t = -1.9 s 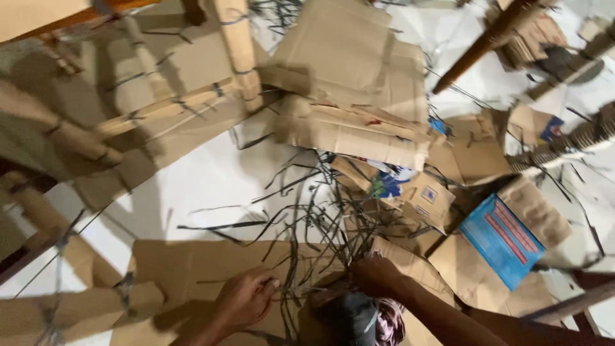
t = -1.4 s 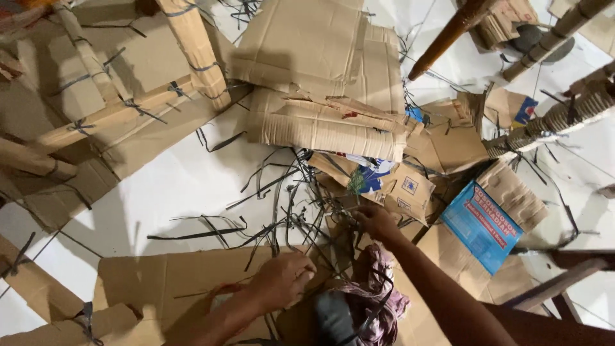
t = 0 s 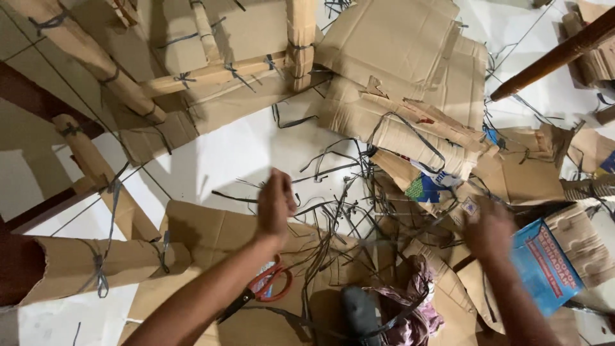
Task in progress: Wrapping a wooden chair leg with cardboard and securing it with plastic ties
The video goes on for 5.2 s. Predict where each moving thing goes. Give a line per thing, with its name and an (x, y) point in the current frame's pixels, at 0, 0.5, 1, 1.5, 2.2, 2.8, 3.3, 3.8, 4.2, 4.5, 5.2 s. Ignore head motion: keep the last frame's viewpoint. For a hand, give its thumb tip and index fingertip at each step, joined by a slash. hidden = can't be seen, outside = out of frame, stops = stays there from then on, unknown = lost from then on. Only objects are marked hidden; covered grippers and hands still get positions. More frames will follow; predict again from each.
dark plastic tie string: (375, 207) (303, 225) (243, 204) (184, 243) (188, 245) (190, 267) (187, 271) (176, 272) (178, 271) (186, 268) (187, 267)
left hand: (273, 167)/(290, 186) (266, 198)/(290, 215) (184, 277)/(163, 272) (168, 275)/(152, 256) (165, 289)/(170, 287) (178, 271)/(188, 268) (191, 276)/(197, 275) (189, 279)/(191, 281) (186, 277)/(187, 275) (176, 275)/(178, 282) (185, 270)/(187, 277)
right hand: (460, 216)/(473, 204) (315, 228)/(313, 238) (249, 209)/(249, 210) (174, 231)/(174, 233) (197, 241)/(194, 238) (193, 276)/(196, 278) (212, 298)/(189, 284) (179, 273)/(185, 268) (188, 267)/(193, 266) (202, 267)/(209, 266) (191, 264)/(197, 256)

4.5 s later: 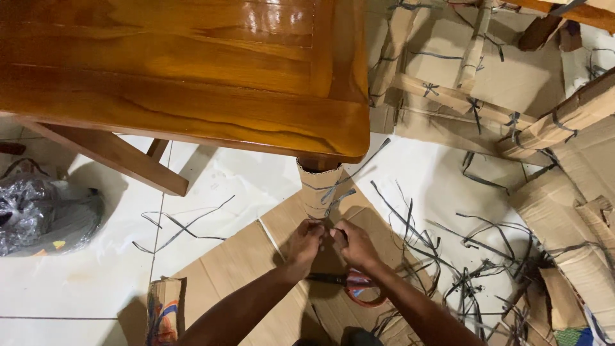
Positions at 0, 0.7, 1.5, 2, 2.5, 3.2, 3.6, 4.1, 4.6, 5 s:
left hand: (321, 224)/(317, 230) (322, 224)/(320, 231) (322, 230)/(321, 233) (323, 230)/(326, 235) (316, 228)/(322, 234) (330, 234)/(336, 232) (329, 231)/(331, 235) (329, 232)/(330, 235) (334, 239)/(333, 240) (328, 245)/(331, 237)
right hand: (335, 233)/(337, 236) (327, 223)/(331, 220) (324, 223)/(331, 214) (341, 215)/(338, 216) (346, 199)/(339, 195) (338, 217)/(336, 214) (338, 227)/(332, 217) (341, 209)/(336, 211) (341, 210)/(338, 203) (339, 219)/(336, 210)

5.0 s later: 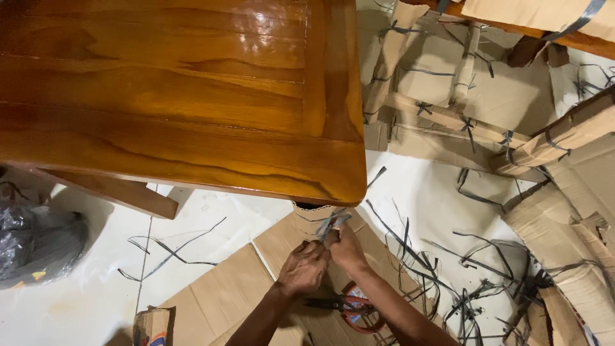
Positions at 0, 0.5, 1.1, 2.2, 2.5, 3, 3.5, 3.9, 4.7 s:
left hand: (323, 265)/(326, 257) (326, 261)/(327, 258) (324, 269)/(326, 275) (322, 250)/(327, 249) (323, 252)/(326, 248) (324, 256)/(326, 254) (309, 248)/(317, 246) (316, 248)/(321, 247) (315, 251)/(322, 251)
right hand: (335, 237)/(331, 227) (338, 235)/(339, 235) (332, 239)/(330, 234) (335, 250)/(324, 245) (334, 251)/(328, 247) (327, 246)/(323, 243) (329, 247)/(323, 239) (324, 249)/(325, 243) (327, 253)/(318, 244)

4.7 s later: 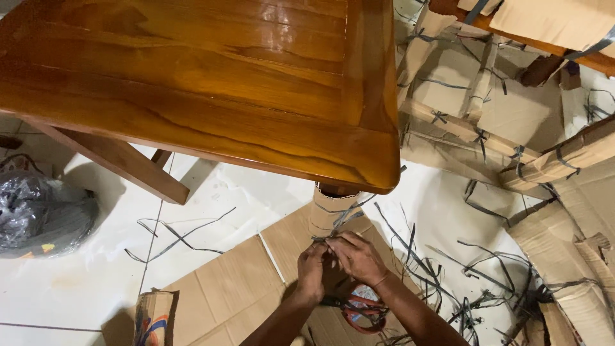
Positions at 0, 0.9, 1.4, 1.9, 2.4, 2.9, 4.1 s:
dark plastic tie string: (325, 239) (325, 239) (327, 238) (328, 239) (335, 239) stops
right hand: (336, 249)/(328, 240) (335, 247)/(328, 237) (335, 244)/(332, 239) (335, 245)/(332, 239) (346, 245)/(345, 241) (350, 247)/(349, 246) (370, 273)/(363, 272)

